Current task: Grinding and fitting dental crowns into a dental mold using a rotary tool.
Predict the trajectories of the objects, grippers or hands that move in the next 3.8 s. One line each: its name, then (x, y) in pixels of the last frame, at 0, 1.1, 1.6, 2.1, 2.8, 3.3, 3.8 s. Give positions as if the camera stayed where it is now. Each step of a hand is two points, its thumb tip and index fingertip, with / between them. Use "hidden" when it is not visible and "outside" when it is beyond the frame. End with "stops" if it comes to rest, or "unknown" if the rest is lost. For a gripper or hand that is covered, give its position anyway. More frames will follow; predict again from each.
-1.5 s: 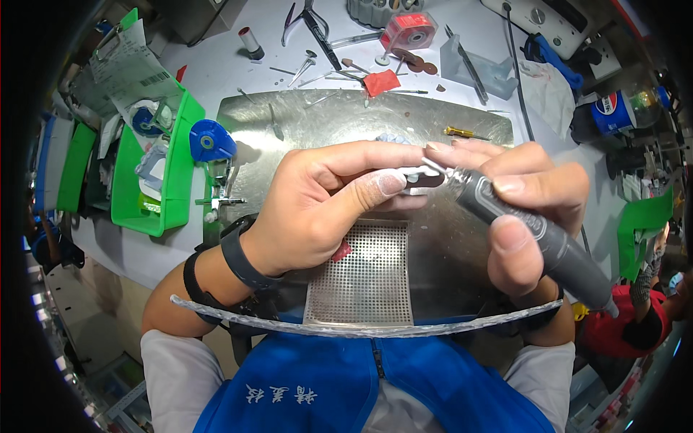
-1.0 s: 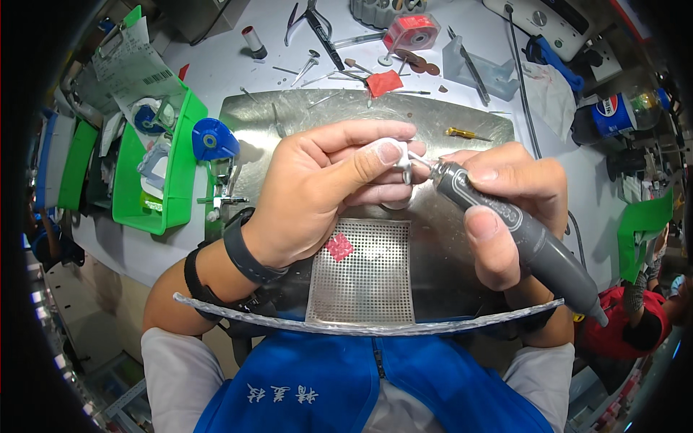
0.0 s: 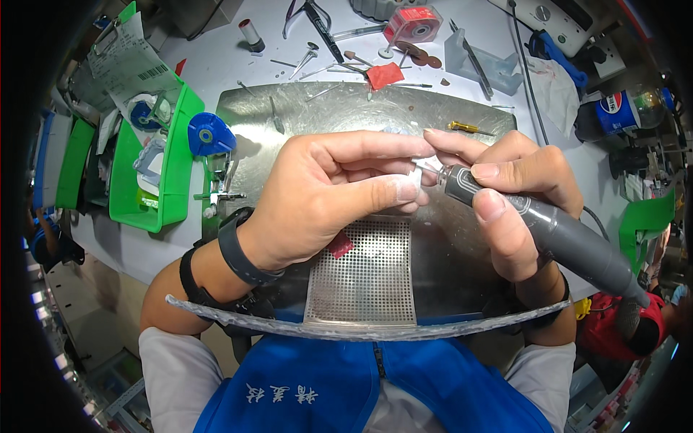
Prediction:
dark gray rotary handpiece: (545, 228) (548, 231) (542, 234) (545, 237) (576, 211) (558, 225) (550, 228)
small white dental crown bridge: (418, 171) (420, 168) (417, 175) (417, 175) (402, 173) (398, 173) (421, 169)
left hand: (402, 184)/(423, 151) (409, 195)/(427, 145) (410, 201)/(426, 155) (406, 204)/(421, 156) (390, 194)/(421, 139) (388, 186)/(419, 143) (398, 186)/(423, 140)
right hand: (483, 212)/(483, 187) (500, 208)/(503, 170) (476, 217)/(480, 191) (481, 220)/(483, 194) (548, 181)/(552, 144) (519, 210)/(527, 169) (500, 217)/(500, 178)

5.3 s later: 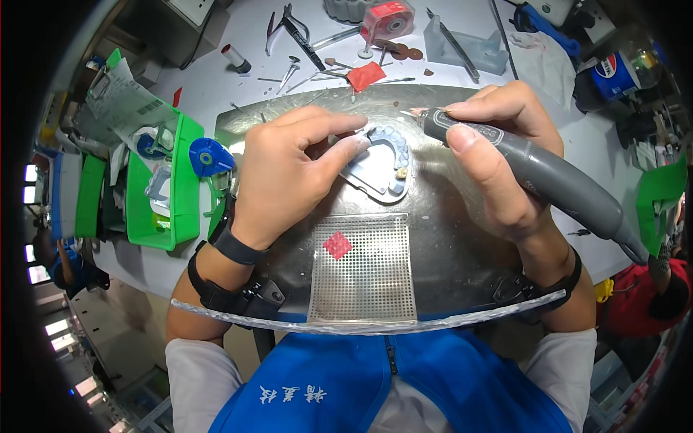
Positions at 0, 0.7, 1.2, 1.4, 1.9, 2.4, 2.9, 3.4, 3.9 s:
dark gray rotary handpiece: (538, 170) (507, 177) (519, 138) (516, 142) (512, 152) (508, 150) (514, 142) (510, 138) (514, 134)
small white dental crown bridge: (364, 131) (362, 143) (371, 112) (370, 120) (396, 135) (391, 137) (387, 140) (387, 121) (395, 122)
blue dental mold on white base: (379, 165) (380, 169) (395, 151) (392, 158) (394, 187) (397, 186) (402, 185) (396, 164) (412, 165)
left hand: (356, 146)/(359, 126) (350, 165)/(363, 131) (365, 173)/(376, 98) (354, 168)/(372, 101) (370, 182)/(390, 126) (361, 185)/(384, 138) (380, 177)/(390, 123) (357, 157)/(379, 118) (360, 154)/(386, 114)
right hand: (460, 141)/(457, 116) (411, 144)/(415, 130) (444, 126)/(439, 93) (448, 127)/(433, 103) (419, 136)/(417, 134) (423, 136)/(416, 135) (435, 128)/(421, 119) (432, 128)/(427, 107) (441, 123)/(432, 100)

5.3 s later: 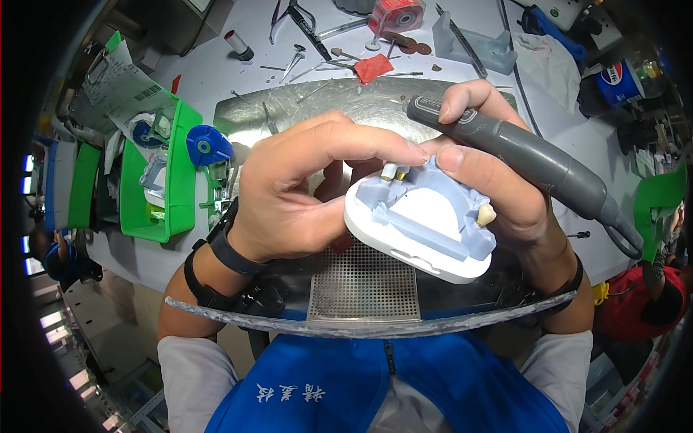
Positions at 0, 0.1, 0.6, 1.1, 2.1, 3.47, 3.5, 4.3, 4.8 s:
dark gray rotary handpiece: (523, 155) (522, 154) (494, 172) (477, 180) (568, 194) (549, 214) (549, 214) (546, 219) (541, 221)
small white dental crown bridge: (394, 169) (392, 168) (383, 127) (390, 128) (380, 138) (406, 159) stops
blue dental mold on white base: (422, 219) (420, 218) (392, 161) (393, 167) (394, 136) stops
left hand: (392, 207)/(401, 144) (385, 213)/(398, 157) (372, 148)/(379, 121) (376, 142)/(380, 126) (354, 137)/(385, 117) (386, 160)/(411, 145) (386, 160)/(411, 146) (392, 164)/(411, 152) (392, 167)/(408, 154)
right hand: (451, 163)/(442, 116) (448, 166)/(439, 118) (418, 146)/(426, 108) (403, 168)/(421, 117) (504, 183)/(495, 133) (478, 185)/(479, 159) (478, 185)/(479, 160) (466, 180)/(476, 169) (462, 183)/(463, 171)

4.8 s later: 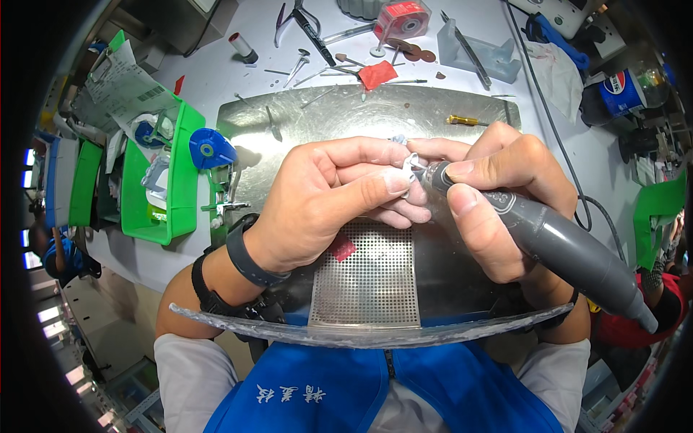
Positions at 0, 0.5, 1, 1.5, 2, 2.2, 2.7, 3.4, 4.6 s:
dark gray rotary handpiece: (541, 233) (541, 234) (540, 236) (545, 233) (550, 222) stops
right hand: (465, 194)/(465, 183) (463, 190)/(462, 178) (463, 192)/(463, 183) (458, 190)/(462, 187) (460, 185)/(472, 182) (463, 185)/(472, 181) (463, 185)/(475, 183) (468, 183)/(481, 179) (466, 183)/(479, 180)

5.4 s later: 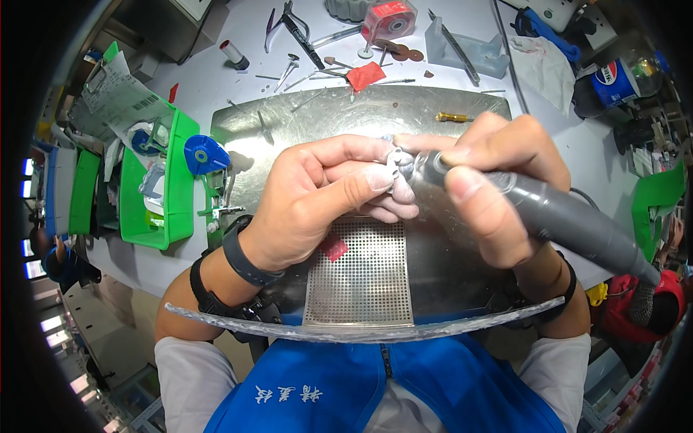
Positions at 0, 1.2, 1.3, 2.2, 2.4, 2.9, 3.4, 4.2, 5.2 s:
dark gray rotary handpiece: (539, 209) (538, 166) (535, 166) (494, 170) (506, 154) (519, 150) stops
small white dental crown bridge: (392, 167) (384, 131) (383, 131) (379, 128) (388, 131) (390, 146) (394, 161) (388, 157) (390, 153)
blue dental mold on white base: (386, 142) (386, 142) (386, 142) (385, 170) (391, 179) (403, 198) (408, 210) (405, 205) (405, 200)
left hand: (374, 171)/(395, 157) (368, 142)/(385, 120) (370, 143)/(385, 122) (358, 157)/(375, 111) (371, 178)/(369, 97) (371, 182)/(402, 128) (369, 190)/(397, 147) (375, 187)/(393, 145) (375, 185)/(389, 142)
right hand: (460, 181)/(466, 159) (458, 130)/(458, 116) (455, 133)/(456, 117) (414, 146)/(423, 117) (421, 145)/(424, 112) (431, 138)/(421, 115) (429, 148)/(418, 120) (423, 148)/(413, 122) (425, 145)/(414, 122)

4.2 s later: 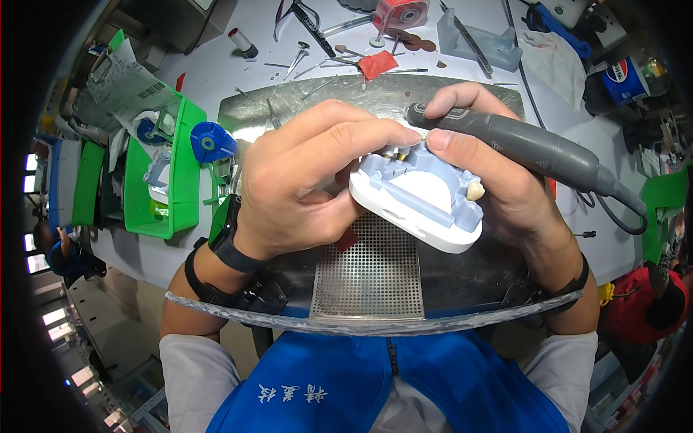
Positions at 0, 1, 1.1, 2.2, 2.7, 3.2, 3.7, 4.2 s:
dark gray rotary handpiece: (524, 145) (529, 145) (529, 145) (500, 160) (482, 175) (497, 173) (568, 177) (568, 173)
small white dental crown bridge: (401, 147) (402, 143) (402, 143) (391, 118) (390, 117) (393, 99) (409, 132) (410, 139)
blue dental mold on white base: (418, 196) (418, 191) (418, 191) (398, 153) (395, 157) (406, 165) stops
left hand: (386, 178)/(406, 135) (386, 176)/(402, 132) (387, 175)/(401, 131) (362, 143)/(388, 113) (380, 131)/(384, 114) (374, 114)/(381, 92) (387, 136)/(415, 122) (391, 145)/(415, 131)
right hand: (437, 138)/(425, 112) (438, 135)/(427, 112) (438, 134)/(427, 111) (425, 135)/(432, 94) (410, 152)/(421, 106) (418, 138)/(431, 98) (508, 152)/(498, 133) (505, 146)/(498, 134)

